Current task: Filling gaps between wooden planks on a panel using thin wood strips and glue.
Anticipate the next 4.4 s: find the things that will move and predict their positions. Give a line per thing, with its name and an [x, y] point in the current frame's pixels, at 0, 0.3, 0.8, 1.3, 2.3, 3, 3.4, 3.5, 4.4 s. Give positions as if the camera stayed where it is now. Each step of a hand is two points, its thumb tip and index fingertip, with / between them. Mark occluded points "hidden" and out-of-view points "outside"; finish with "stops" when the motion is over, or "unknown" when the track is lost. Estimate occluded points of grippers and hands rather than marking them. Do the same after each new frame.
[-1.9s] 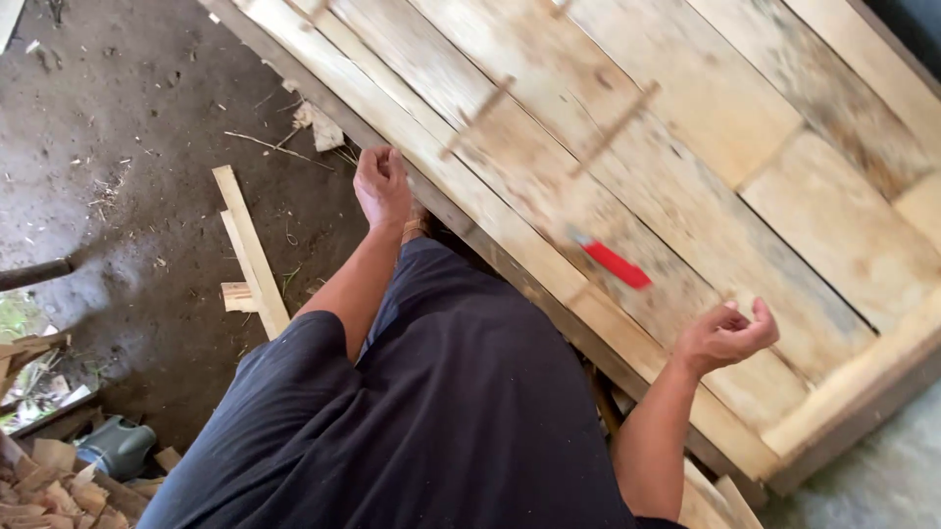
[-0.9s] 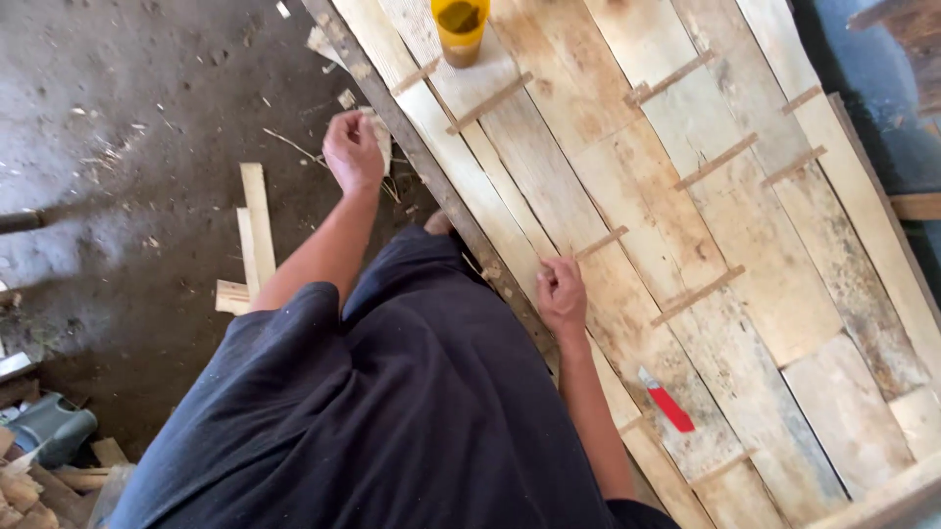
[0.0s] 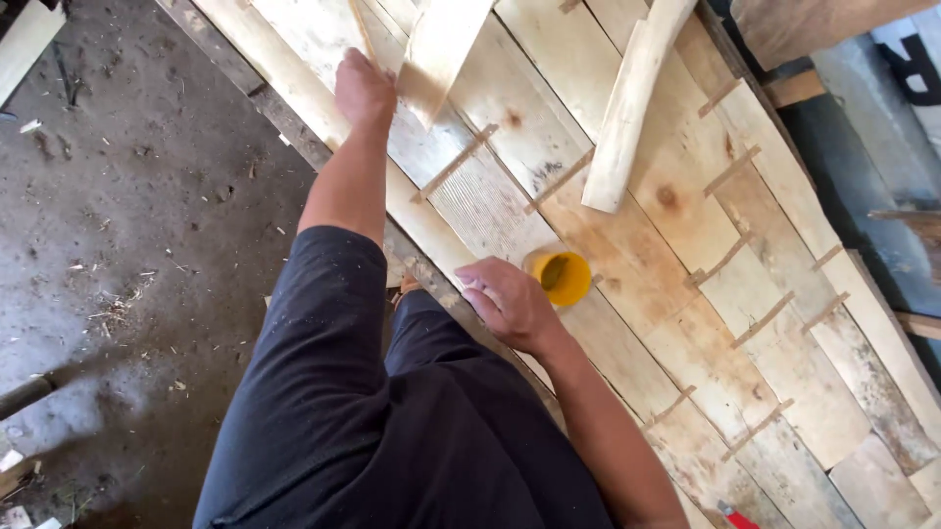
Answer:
long brown paper tape strip: [359, 23] [341, 9] [373, 104] [389, 38] [390, 42] [386, 40] [443, 73] [461, 85] [516, 146]
left hand: [391, 71]/[367, 68] [368, 65]/[368, 69] [475, 266]/[472, 264] [358, 46]/[388, 47] [411, 91]/[430, 85] [429, 142]/[379, 95] [492, 217]/[500, 196] [514, 225]/[516, 206] [678, 281]/[684, 258]
right hand: [470, 293]/[463, 276] [449, 251]/[443, 236] [406, 133]/[415, 118] [445, 167]/[434, 158] [428, 118]/[436, 97] [406, 180]/[406, 175] [503, 202]/[508, 203] [515, 212]/[520, 212] [668, 316]/[674, 294]

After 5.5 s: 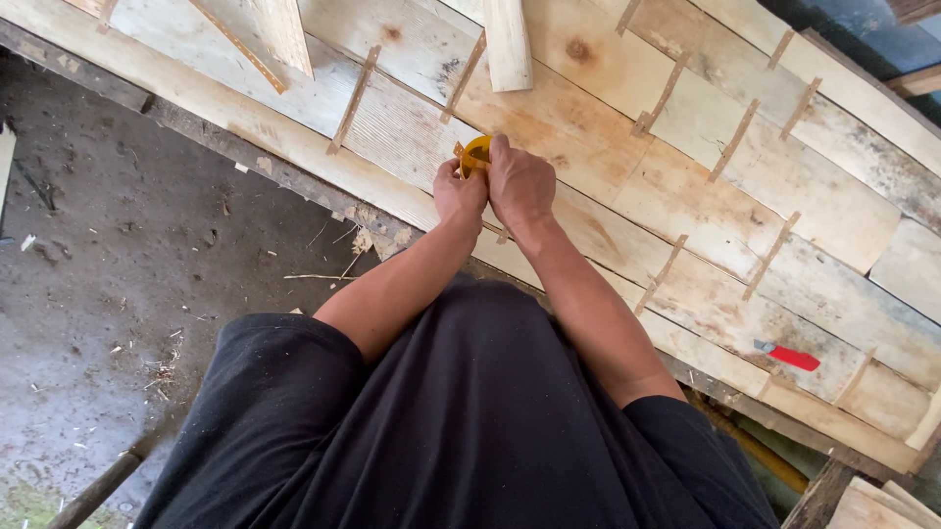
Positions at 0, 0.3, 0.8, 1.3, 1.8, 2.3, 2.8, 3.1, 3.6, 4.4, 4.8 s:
short brown paper tape strip: [468, 157] [473, 160] [484, 173] [500, 189] [480, 143] [475, 159] [481, 168] [510, 172] [462, 146] [473, 169] [490, 170]
right hand: [495, 157]/[503, 155] [491, 164]/[501, 160] [487, 174]/[500, 174] [523, 196]/[534, 196] [499, 141]/[516, 140] [488, 158]/[496, 150] [492, 177]/[505, 174] [534, 186]/[551, 194] [493, 156]/[508, 151] [492, 164]/[494, 159] [512, 165]/[532, 163]

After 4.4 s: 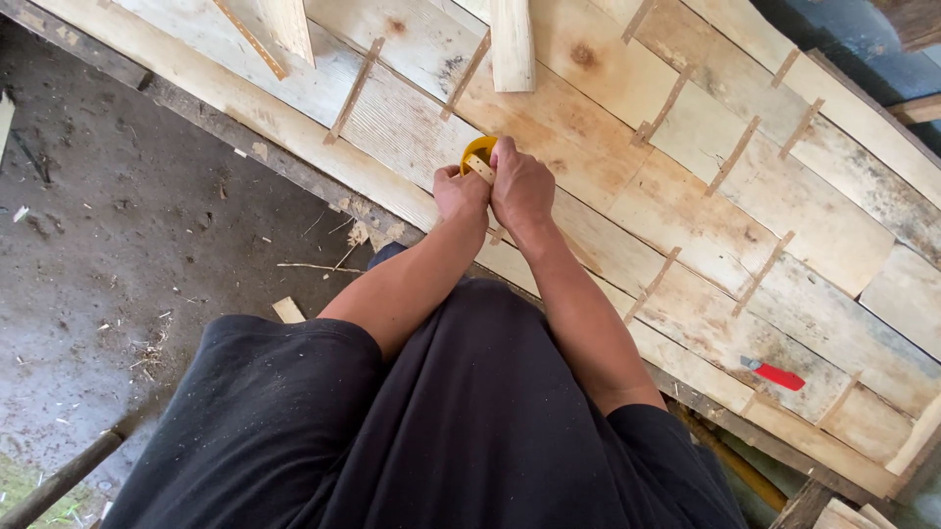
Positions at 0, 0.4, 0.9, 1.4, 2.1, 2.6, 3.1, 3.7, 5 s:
short brown paper tape strip: [479, 166] [496, 168] [474, 131] [487, 148] [546, 131] [556, 149] [551, 145] [437, 132] [218, 306]
left hand: [483, 168]/[461, 166] [477, 163]/[460, 162] [412, 123]/[443, 138] [450, 140]/[438, 128] [474, 140]/[480, 101] [464, 122]/[466, 88] [451, 132]/[435, 104] [362, 97]/[336, 59] [248, 338]/[163, 254]
right hand: [499, 162]/[500, 158] [517, 164]/[536, 164] [530, 143]/[560, 137] [534, 142]/[549, 116] [477, 184]/[479, 136] [472, 181]/[480, 147] [475, 180]/[485, 145] [478, 185]/[486, 153] [407, 243]/[414, 204]

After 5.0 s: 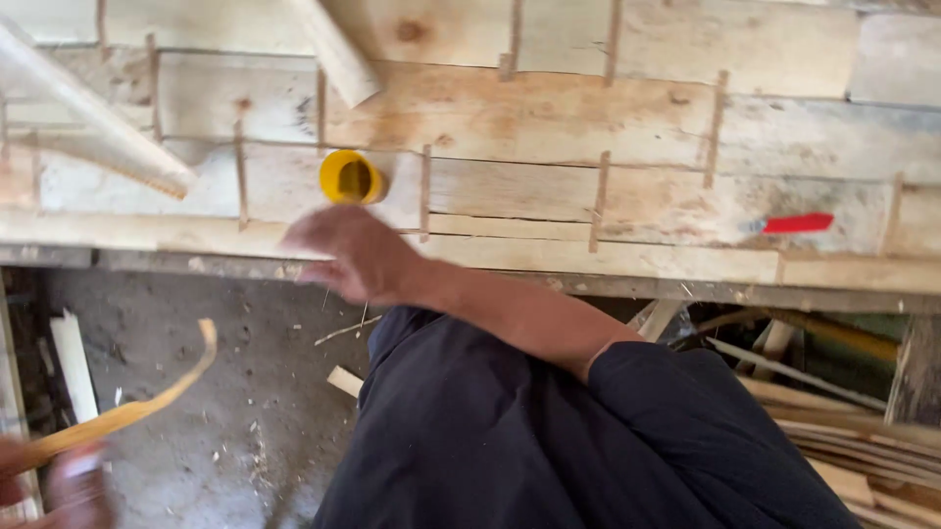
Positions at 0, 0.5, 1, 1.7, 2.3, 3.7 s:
short brown paper tape strip: [135, 411] [346, 351] [482, 346] [758, 354] outside outside
left hand: [176, 424]/[65, 395] [395, 369]/[332, 315] [469, 354]/[462, 316] [752, 358]/[752, 352] outside outside
right hand: [301, 283]/[282, 251] [358, 369]/[345, 331] [502, 367]/[520, 332] [840, 378]/[891, 357] outside outside

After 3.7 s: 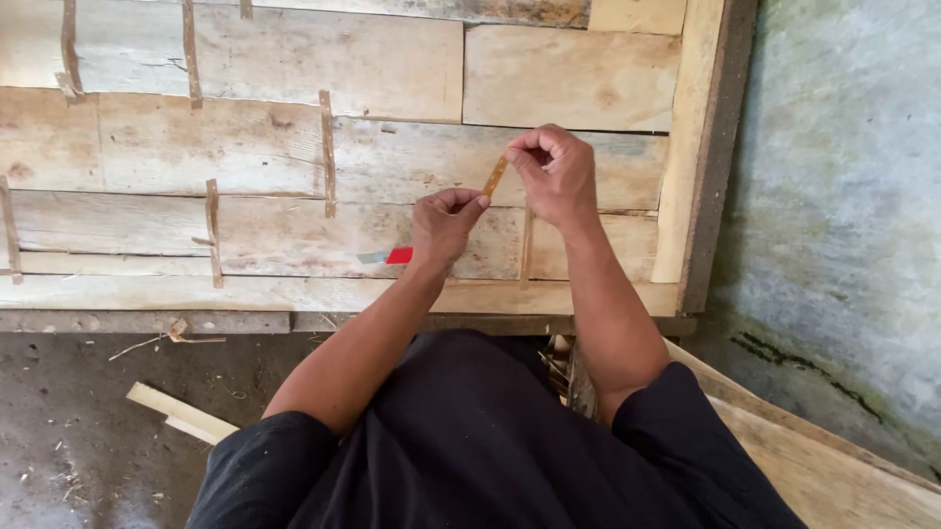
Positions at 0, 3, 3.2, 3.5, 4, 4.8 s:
short brown paper tape strip: [496, 175] [468, 50] [463, 53] [465, 52] [467, 68] [465, 89]
left hand: [485, 199]/[484, 199] [466, 98]/[471, 109] [464, 98]/[469, 110] [464, 94]/[469, 110] [466, 112]/[470, 134] [466, 126]/[464, 136]

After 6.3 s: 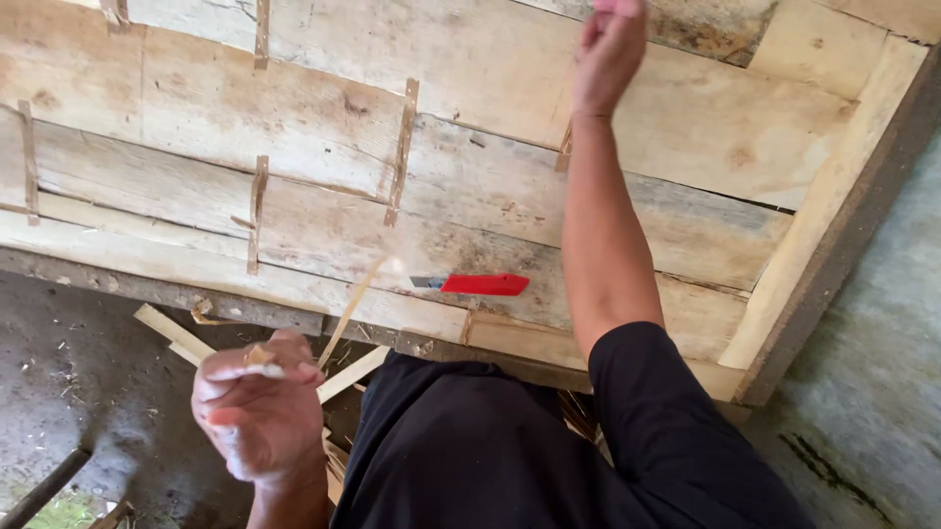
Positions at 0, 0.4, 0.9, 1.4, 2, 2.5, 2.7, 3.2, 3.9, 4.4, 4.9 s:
short brown paper tape strip: [346, 316] [326, 332] [333, 328] [395, 309] [403, 291] [431, 317] [523, 247] [694, 270] [746, 316] [816, 276] [813, 212]
left hand: [216, 423]/[264, 372] [181, 446]/[230, 381] [262, 375]/[267, 371] [351, 339]/[349, 333] [373, 333]/[373, 327] [435, 329]/[437, 321] [514, 265]/[519, 260] [684, 281]/[680, 274] [746, 286]/[759, 216] [766, 278]/[794, 172] [733, 238]/[728, 144]
right hand: [630, 10]/[603, 14] outside outside [693, 4]/outside outside outside [698, 38]/[697, 13] [693, 294]/[702, 268] [789, 315]/[808, 329] [870, 273]/[895, 278] [922, 206]/outside

